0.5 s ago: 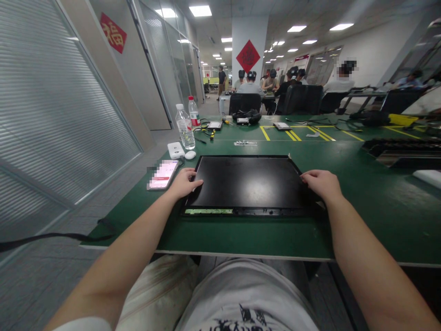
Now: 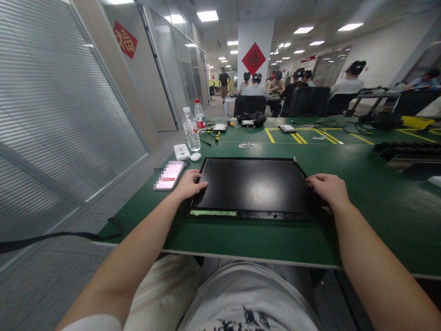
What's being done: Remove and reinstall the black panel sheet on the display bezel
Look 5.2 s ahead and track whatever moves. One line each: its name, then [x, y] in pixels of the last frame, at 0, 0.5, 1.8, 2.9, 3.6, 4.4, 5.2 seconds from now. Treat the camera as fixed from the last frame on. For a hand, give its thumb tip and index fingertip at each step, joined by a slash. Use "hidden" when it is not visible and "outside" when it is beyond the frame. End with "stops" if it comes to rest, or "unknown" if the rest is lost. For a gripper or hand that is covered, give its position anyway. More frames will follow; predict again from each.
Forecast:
left hand: [208, 184]/[204, 180] [209, 184]/[204, 180] [216, 202]/[220, 188] [207, 209]/[220, 190] [208, 207]/[218, 191] [205, 183]/[204, 174] [196, 184]/[204, 174]
right hand: [310, 180]/[307, 182] [311, 180]/[307, 182] [311, 180]/[307, 182] [309, 180]/[306, 181] [309, 180]/[306, 181] [297, 207]/[295, 175] unknown

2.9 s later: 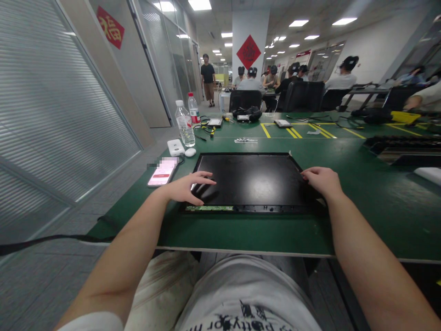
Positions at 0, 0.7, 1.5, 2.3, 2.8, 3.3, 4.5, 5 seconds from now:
left hand: [203, 205]/[216, 185] [204, 203]/[214, 187] [201, 179]/[199, 170] [191, 181]/[200, 171] [192, 180]/[199, 174] [193, 180]/[200, 175] [193, 180]/[199, 175] [193, 179]/[196, 170]
right hand: [304, 174]/[301, 175] [304, 174]/[301, 175] [292, 200]/[291, 169] unknown

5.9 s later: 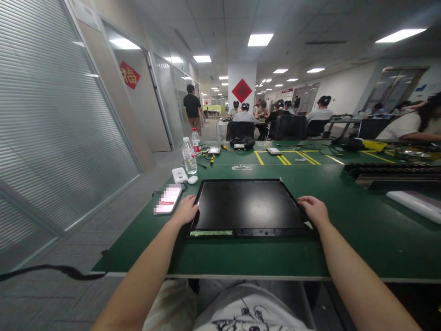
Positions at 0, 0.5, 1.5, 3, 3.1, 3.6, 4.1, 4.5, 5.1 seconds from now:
left hand: [194, 204]/[196, 198] [194, 205]/[197, 199] [196, 207]/[201, 204] [194, 207]/[197, 203] [194, 207]/[196, 204] [193, 209]/[192, 207] [201, 197]/[195, 201] [194, 201]/[194, 205] [197, 200]/[194, 197]
right hand: [302, 203]/[298, 201] [302, 204]/[298, 201] [291, 199]/[292, 197] [298, 202]/[295, 201] stops

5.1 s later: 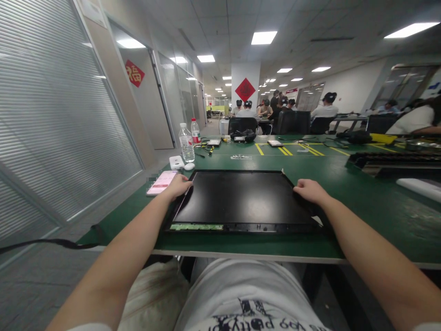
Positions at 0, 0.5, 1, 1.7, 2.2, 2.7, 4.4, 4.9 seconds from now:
black panel sheet: [241, 196] [241, 195] [241, 193] [239, 192] [239, 193] [241, 194] [268, 177] [305, 158]
left hand: [191, 184]/[188, 182] [193, 186]/[193, 182] [195, 184]/[195, 177] [200, 178]/[196, 179] unknown
right hand: [295, 189]/[299, 193] [295, 190]/[299, 193] [295, 188]/[299, 192] [295, 189]/[298, 192] [295, 189]/[297, 192] [294, 189]/[297, 192] [320, 165]/[320, 168] [342, 167]/[347, 165]

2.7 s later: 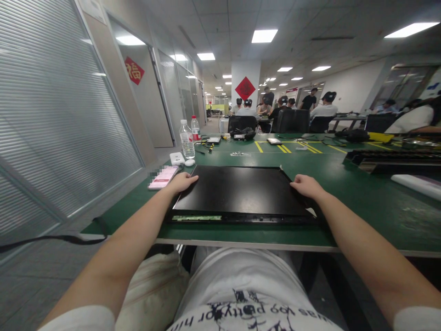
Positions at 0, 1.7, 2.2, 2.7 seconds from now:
black panel sheet: [240, 188] [266, 172] [303, 153] [325, 160]
left hand: [199, 178]/[193, 184] [196, 170]/[194, 172] [188, 180]/[187, 180] [189, 183]/[190, 181]
right hand: [292, 184]/[295, 187] [317, 160]/[317, 163] [337, 162]/[342, 160] [347, 167]/[355, 166]

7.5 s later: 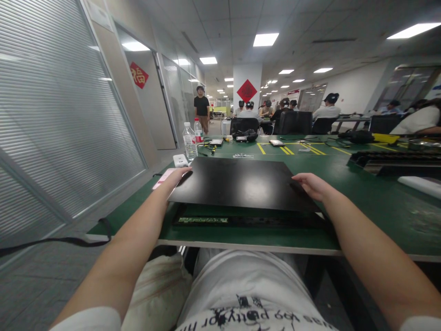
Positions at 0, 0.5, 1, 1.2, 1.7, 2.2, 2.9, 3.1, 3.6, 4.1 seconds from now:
left hand: [194, 168]/[193, 171] [200, 173]/[195, 173] [194, 168]/[190, 170] [199, 172]/[195, 171] [201, 178]/[199, 175] [203, 176]/[200, 176] [204, 180]/[200, 177] [203, 179]/[200, 179] [201, 177]/[196, 179] [202, 179]/[195, 181]
right hand: [292, 181]/[288, 178] [293, 179]/[294, 177] [294, 177]/[288, 173] [294, 178]/[294, 176] [293, 181]/[295, 179] [295, 178]/[296, 175] [299, 180]/[297, 176] stops

